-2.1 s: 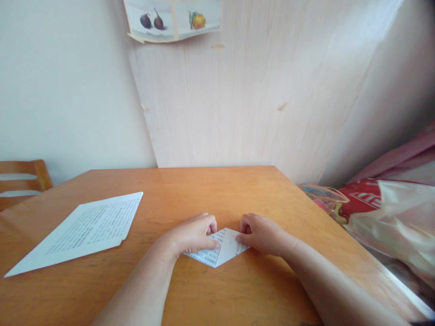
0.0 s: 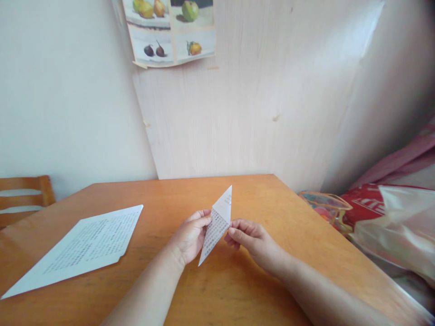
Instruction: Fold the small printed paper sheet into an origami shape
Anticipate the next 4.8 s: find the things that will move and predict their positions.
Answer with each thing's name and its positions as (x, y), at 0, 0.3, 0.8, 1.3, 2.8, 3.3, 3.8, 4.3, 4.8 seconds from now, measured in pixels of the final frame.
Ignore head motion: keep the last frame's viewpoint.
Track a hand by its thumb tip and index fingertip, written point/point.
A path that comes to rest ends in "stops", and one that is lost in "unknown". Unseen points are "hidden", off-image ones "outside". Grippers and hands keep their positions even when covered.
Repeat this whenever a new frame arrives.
small folded printed paper sheet: (217, 224) (221, 225) (228, 211) (223, 221) (223, 224) (223, 221) (224, 228) (224, 230) (224, 238)
left hand: (214, 220)/(214, 213) (215, 219)/(214, 213) (207, 204)/(216, 214) (218, 216)/(216, 216) (216, 216)/(217, 218) (214, 219)/(216, 217) (215, 223)/(218, 223) (217, 224)/(219, 225) (220, 227)/(222, 230)
right hand: (229, 231)/(227, 237) (229, 230)/(226, 237) (243, 219)/(235, 211) (244, 219)/(244, 199) (242, 221)/(242, 200) (243, 219)/(242, 203) (243, 214)/(239, 224) (247, 210)/(241, 205) (253, 207)/(247, 201)

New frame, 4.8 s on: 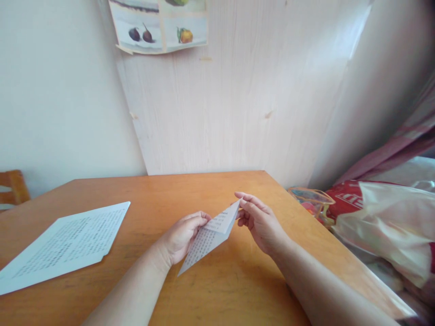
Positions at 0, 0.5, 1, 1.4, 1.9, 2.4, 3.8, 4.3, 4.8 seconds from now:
small folded printed paper sheet: (213, 234) (220, 220) (217, 224) (217, 224) (221, 219) (219, 217) (216, 221) (211, 214) (215, 216)
left hand: (210, 222)/(212, 225) (218, 226)/(222, 216) (216, 227)/(222, 235) (216, 224)/(223, 224) (214, 220)/(217, 217) (212, 220)/(213, 216) (215, 221)/(212, 220) (211, 216)/(210, 213) (215, 217)/(216, 217)
right hand: (243, 202)/(237, 196) (246, 197)/(245, 203) (244, 198)/(238, 209) (234, 207)/(234, 214) (238, 203)/(237, 210) (237, 204)/(237, 213) (222, 223)/(220, 219) (231, 212)/(233, 206) (226, 216)/(224, 219)

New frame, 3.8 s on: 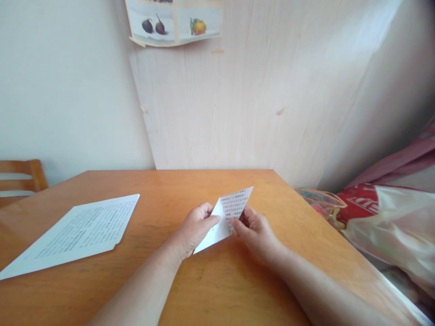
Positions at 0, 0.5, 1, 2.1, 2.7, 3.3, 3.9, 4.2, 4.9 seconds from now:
left hand: (223, 217)/(221, 216) (220, 212)/(218, 209) (224, 213)/(224, 213) (219, 206)/(218, 204) (211, 202)/(212, 204) (210, 202)/(208, 203) (213, 206)/(212, 204) (214, 206)/(213, 203) (211, 200)/(214, 204)
right hand: (231, 220)/(228, 215) (240, 209)/(241, 204) (235, 213)/(232, 216) (240, 208)/(242, 217) (237, 210)/(243, 218) (235, 212)/(243, 220) (237, 211)/(241, 219) stops

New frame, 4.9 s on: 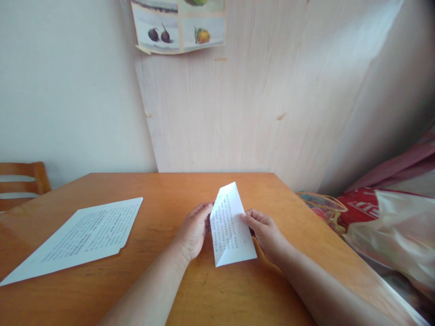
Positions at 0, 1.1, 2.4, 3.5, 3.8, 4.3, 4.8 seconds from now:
small folded printed paper sheet: (230, 225) (230, 227) (238, 233) (234, 226) (233, 222) stops
left hand: (215, 204)/(218, 209) (216, 205)/(218, 207) (233, 218)/(238, 214) (234, 225)/(240, 213) (229, 223)/(238, 217) (231, 224)/(234, 223) (230, 220)/(229, 225)
right hand: (242, 215)/(245, 225) (243, 214)/(245, 225) (243, 214)/(245, 218) (241, 220)/(234, 218) (259, 202)/(269, 188) (247, 212)/(244, 215) (246, 212)/(244, 217)

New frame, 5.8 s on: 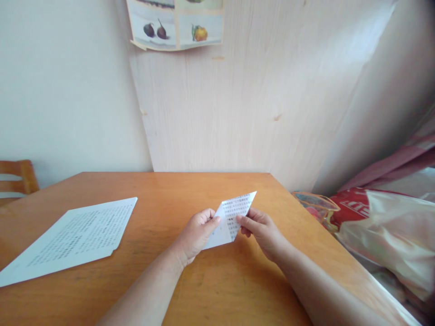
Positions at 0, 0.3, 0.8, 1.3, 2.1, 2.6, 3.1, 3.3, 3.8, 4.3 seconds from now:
small folded printed paper sheet: (228, 221) (226, 220) (227, 218) (227, 219) (231, 213) (235, 205) (227, 211) (228, 214) (226, 216) (230, 214)
left hand: (224, 217)/(220, 224) (223, 218)/(219, 223) (226, 224)/(223, 221) (225, 223)/(222, 220) (223, 218)/(218, 212) (220, 210)/(222, 208) (217, 214)/(218, 206) (217, 218)/(219, 209) (222, 223)/(227, 214) (223, 216)/(228, 212)
right hand: (237, 217)/(235, 219) (230, 227)/(229, 218) (230, 225)/(229, 216) (230, 224)/(229, 217) (235, 219)/(235, 216) (237, 215)/(235, 212) (233, 223)/(234, 215) (236, 227)/(239, 197) (236, 221)/(232, 220) (237, 217)/(237, 218)

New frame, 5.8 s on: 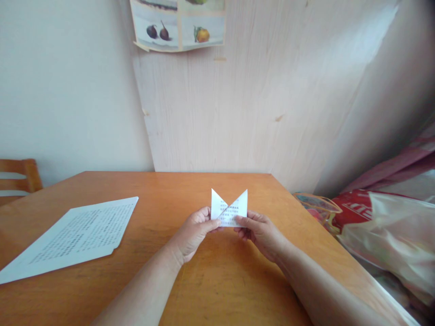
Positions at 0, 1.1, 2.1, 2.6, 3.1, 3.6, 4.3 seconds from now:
small folded printed paper sheet: (229, 213) (222, 212) (223, 214) (227, 224) stops
left hand: (224, 222)/(227, 214) (207, 205)/(209, 206) (210, 210)/(211, 210) (220, 215)/(220, 213) (217, 217)/(216, 212) (218, 213)/(218, 215) (217, 211)/(215, 218)
right hand: (237, 218)/(236, 222) (246, 210)/(238, 211) (241, 213)/(239, 219) (237, 217)/(238, 224) (240, 216)/(239, 222) (240, 212)/(238, 225) (242, 214)/(243, 226)

